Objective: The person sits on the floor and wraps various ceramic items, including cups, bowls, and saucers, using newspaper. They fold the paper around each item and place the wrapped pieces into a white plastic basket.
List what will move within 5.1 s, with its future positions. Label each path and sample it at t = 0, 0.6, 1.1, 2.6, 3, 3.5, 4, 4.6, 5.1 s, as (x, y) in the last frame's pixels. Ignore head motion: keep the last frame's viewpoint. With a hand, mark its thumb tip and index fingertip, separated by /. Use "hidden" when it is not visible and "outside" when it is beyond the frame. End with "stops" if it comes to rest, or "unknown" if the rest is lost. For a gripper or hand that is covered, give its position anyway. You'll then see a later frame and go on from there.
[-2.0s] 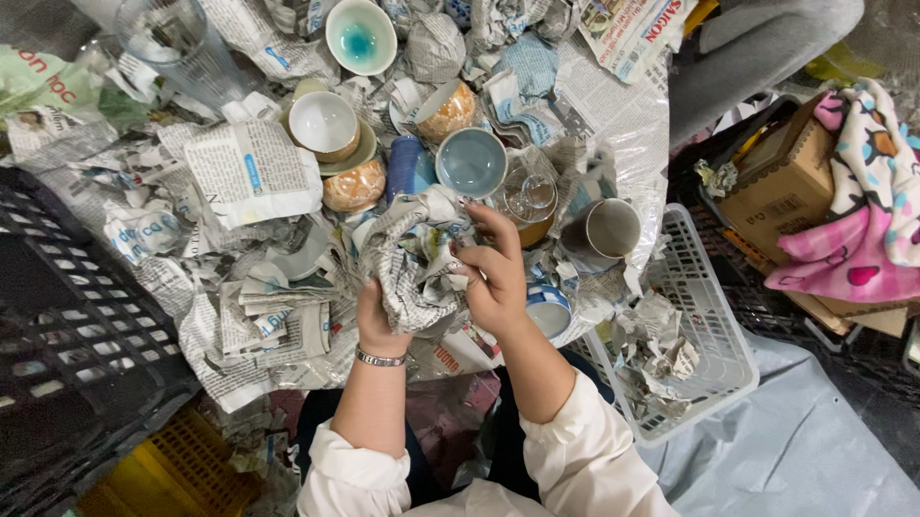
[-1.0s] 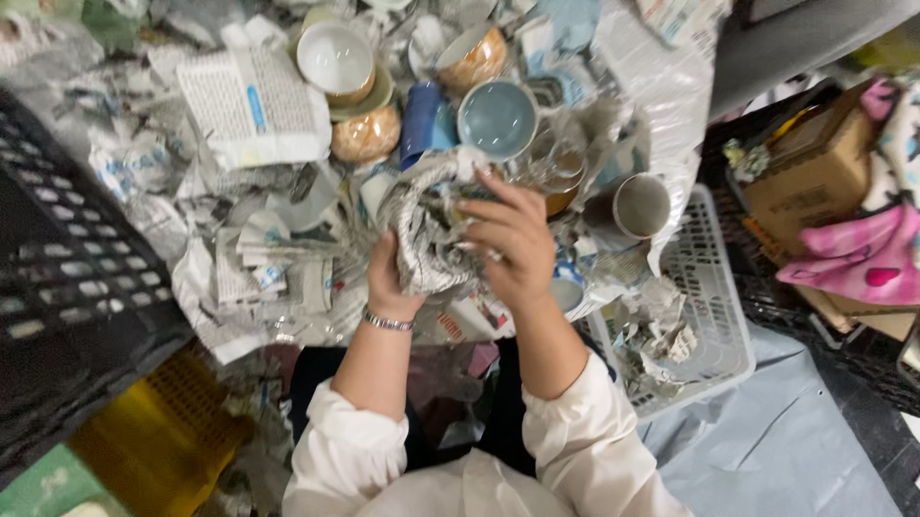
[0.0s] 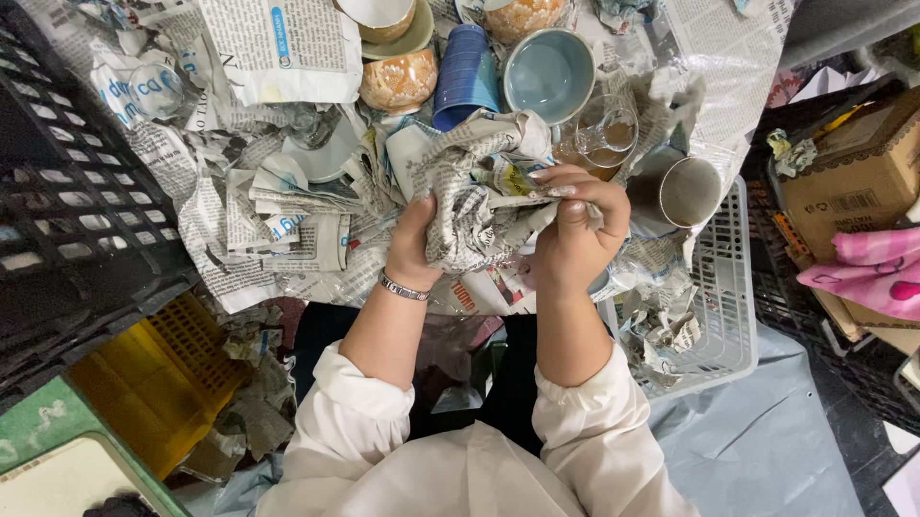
newspaper-wrapped bundle: (482, 191) (451, 178) (461, 184) (442, 183) (431, 185) (449, 192) (401, 169) (432, 182) (443, 182)
newspaper sheet with colorful photos: (517, 187) (497, 173) (513, 181) (508, 179) (509, 192) (538, 203) (468, 180) (521, 204) (533, 214)
left hand: (426, 197)/(461, 177) (434, 210)/(420, 130) (451, 217)/(433, 131) (444, 238)/(399, 143) (412, 216)/(403, 140) (431, 232)/(426, 144) (363, 192)/(403, 156) (422, 225)/(407, 154) (439, 240)/(408, 147)
right hand: (568, 206)/(571, 196) (499, 212)/(509, 185) (500, 214)/(499, 202) (467, 223)/(487, 182) (512, 219)/(514, 205) (585, 196)/(565, 170) (483, 275)/(498, 246) (463, 220)/(476, 186) (469, 229)/(474, 198)

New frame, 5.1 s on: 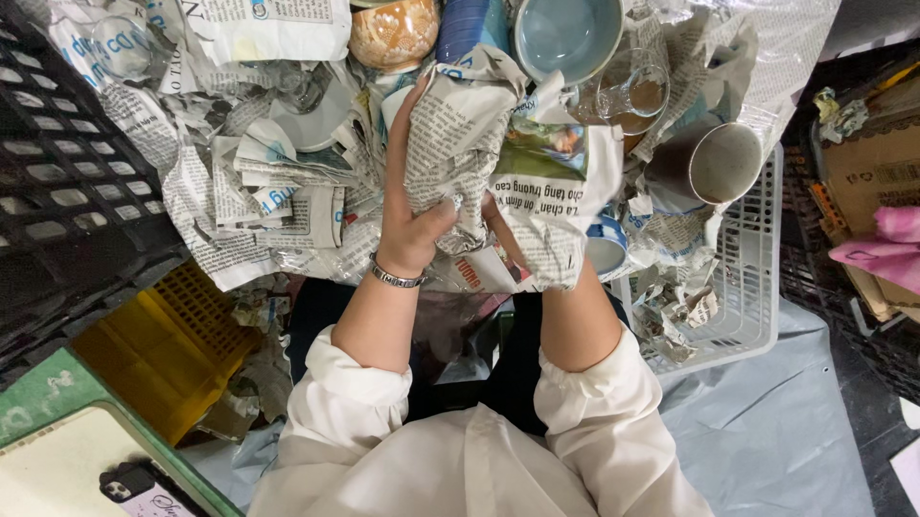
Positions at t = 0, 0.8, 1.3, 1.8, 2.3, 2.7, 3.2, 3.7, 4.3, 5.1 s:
newspaper-wrapped bundle: (457, 136) (410, 118) (395, 108) (437, 139) (528, 70) (647, 35) outside outside outside outside
newspaper sheet with colorful photos: (553, 175) (606, 59) (572, 73) (501, 209) (452, 303) (452, 303) (452, 303) (452, 303) (452, 303) (451, 178)
torn newspaper piece with blue print: hidden (549, 146) (630, 137) (515, 273) (517, 232) (577, 213) (586, 176) outside outside (529, 250)
left hand: (450, 204)/(418, 95) (355, 162)/(403, 130) (310, 131)/(342, 73) (352, 163)/(394, 117) (449, 165)/(428, 66) (497, 329)/(479, 237) (427, 274)/(453, 224) (388, 277)/(430, 211) (405, 270)/(433, 212) (409, 146)/(392, 105)
right hand: (483, 190)/(490, 156) (644, 181)/(637, 167) (717, 145)/(705, 142) (482, 187)/(474, 173) (557, 109)/(535, 112) (656, 103)/(628, 99) (663, 65)/(625, 65) outside outside (506, 228)/(541, 136)

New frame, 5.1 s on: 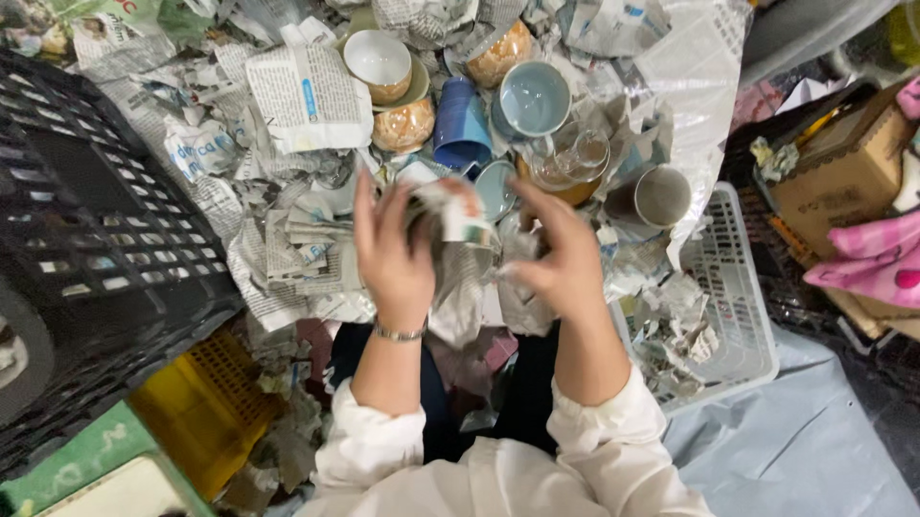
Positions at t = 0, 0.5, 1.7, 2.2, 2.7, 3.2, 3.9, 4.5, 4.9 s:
newspaper sheet with colorful photos: (453, 237) (508, 205) (520, 179) (498, 202) (454, 166) (448, 165) (445, 186) (453, 170) (429, 172)
torn newspaper piece with blue print: (523, 287) (518, 275) hidden hidden (525, 259) (521, 262) (517, 288) (513, 299) (510, 307)
left hand: (417, 219)/(403, 189) (476, 214)/(410, 163) (502, 258)/(477, 198) (437, 203)/(454, 202) (376, 209)/(389, 184) (385, 212)/(393, 183) (450, 231)/(437, 198) (433, 211)/(429, 191) (454, 237)/(451, 206)
right hand: (502, 271)/(519, 197) (562, 211)/(549, 201) (496, 227)/(519, 194) (546, 206)/(562, 198) (546, 212)/(557, 207) (548, 199)/(556, 188) (510, 230)/(504, 191) (533, 212)/(528, 190) (470, 273)/(459, 211)

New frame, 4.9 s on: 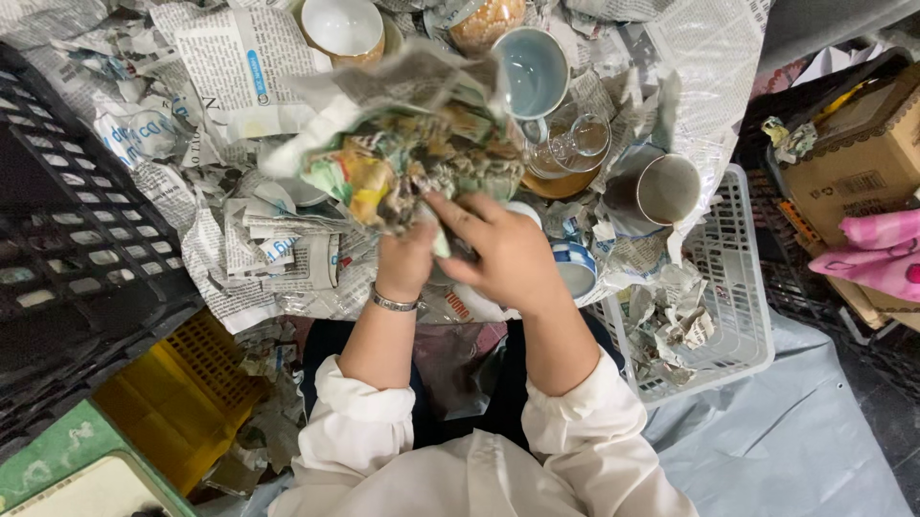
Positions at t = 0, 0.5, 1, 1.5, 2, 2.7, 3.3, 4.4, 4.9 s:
newspaper sheet with colorful photos: (402, 144) (442, 131) (466, 214) (471, 188) (533, 346) (552, 370) (534, 405) (527, 400) (522, 379)
torn newspaper piece with blue print: (489, 297) (530, 259) (541, 269) (552, 270) (608, 415) (604, 428) (605, 458) hidden (604, 448)
left hand: (432, 217)/(431, 180) (412, 181)/(421, 169) (430, 213)/(437, 185) (414, 200)/(417, 180) (486, 345)/(493, 311) (566, 460)/(565, 414) (548, 438)/(542, 391) (568, 427)/(563, 364) (551, 426)/(554, 353)
right hand: (447, 257)/(434, 189) (525, 194)/(564, 139) (521, 211)/(528, 171) (560, 198)/(556, 171) (603, 341)/(608, 309) (593, 373)/(588, 369) (601, 424)/(576, 420) (572, 441)/(561, 427) (571, 386)/(575, 374)

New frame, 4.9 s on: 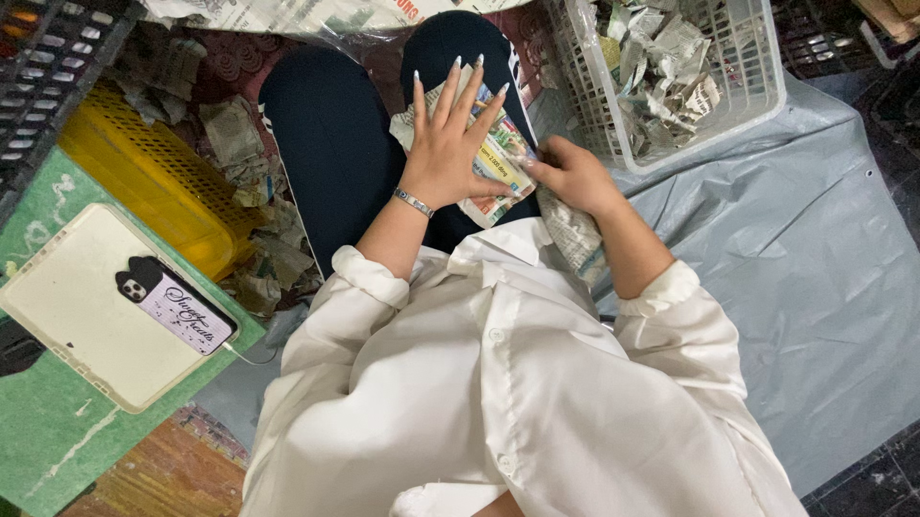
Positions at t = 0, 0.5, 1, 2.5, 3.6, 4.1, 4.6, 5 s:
newspaper sheet with colorful photos: (474, 151) (472, 148) (479, 165) (508, 203) (494, 173) (479, 160) (387, 75) (305, 1)
torn newspaper piece with blue print: (575, 234) (579, 238) (579, 226) (592, 244) (579, 258) (539, 228) (485, 172) (417, 86)
left hand: (507, 197)/(499, 99) (495, 220)/(503, 123) (497, 214)/(494, 126) (526, 230)/(521, 156) (485, 196)/(524, 180) (489, 207)/(505, 172) (363, 83)/(377, 86) (289, 13)/(299, 12)
right hand: (533, 162)/(541, 157) (527, 183)/(537, 185) (522, 178)/(528, 170) (569, 187)/(557, 157) (561, 195)/(561, 186) (541, 171)/(541, 138) (438, 88)/(435, 78) outside

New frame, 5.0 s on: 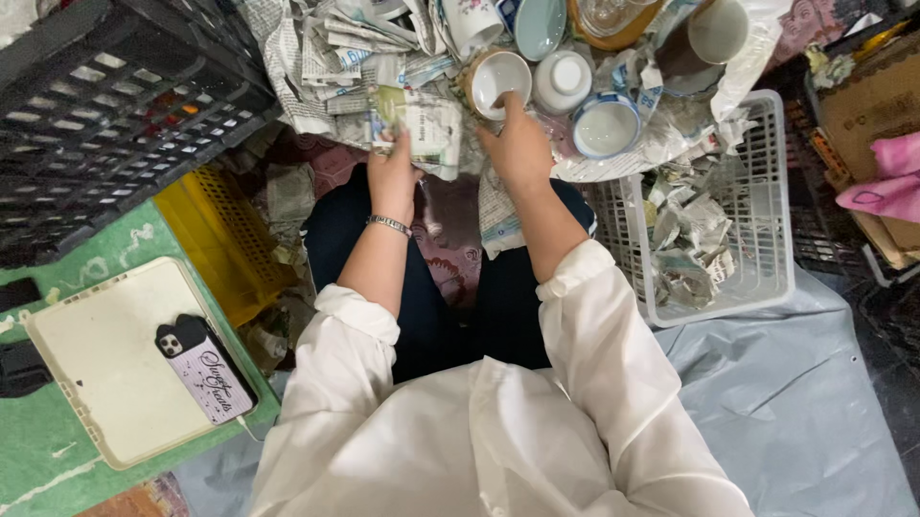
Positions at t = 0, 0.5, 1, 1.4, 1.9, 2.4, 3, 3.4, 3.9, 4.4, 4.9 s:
torn newspaper piece with blue print: (499, 215) (480, 213) (492, 218) (496, 217) (505, 206) (529, 193) (556, 252) (572, 296) (555, 266) (563, 273) (561, 272)
orange cup with white interior: (497, 83) (456, 91) (447, 111) (456, 105) stops
left hand: (403, 133)/(407, 131) (421, 135)/(424, 135) (437, 160)/(373, 131) (461, 178)/(419, 143) (482, 204)/(488, 201) (457, 195)/(463, 218) (494, 214)/(481, 194) (622, 393)/(643, 385) (582, 279)/(594, 234) (572, 301)/(585, 229) (570, 315)/(587, 254)
right hand: (477, 130)/(499, 102) (454, 135)/(470, 125) (458, 151)/(473, 100) (484, 140)/(496, 106) (502, 260)/(544, 197) (560, 208)/(567, 185) (632, 276)/(629, 267) (606, 319)/(603, 316) (600, 335)/(597, 331) (643, 280)/(650, 247) (609, 197)/(599, 196)

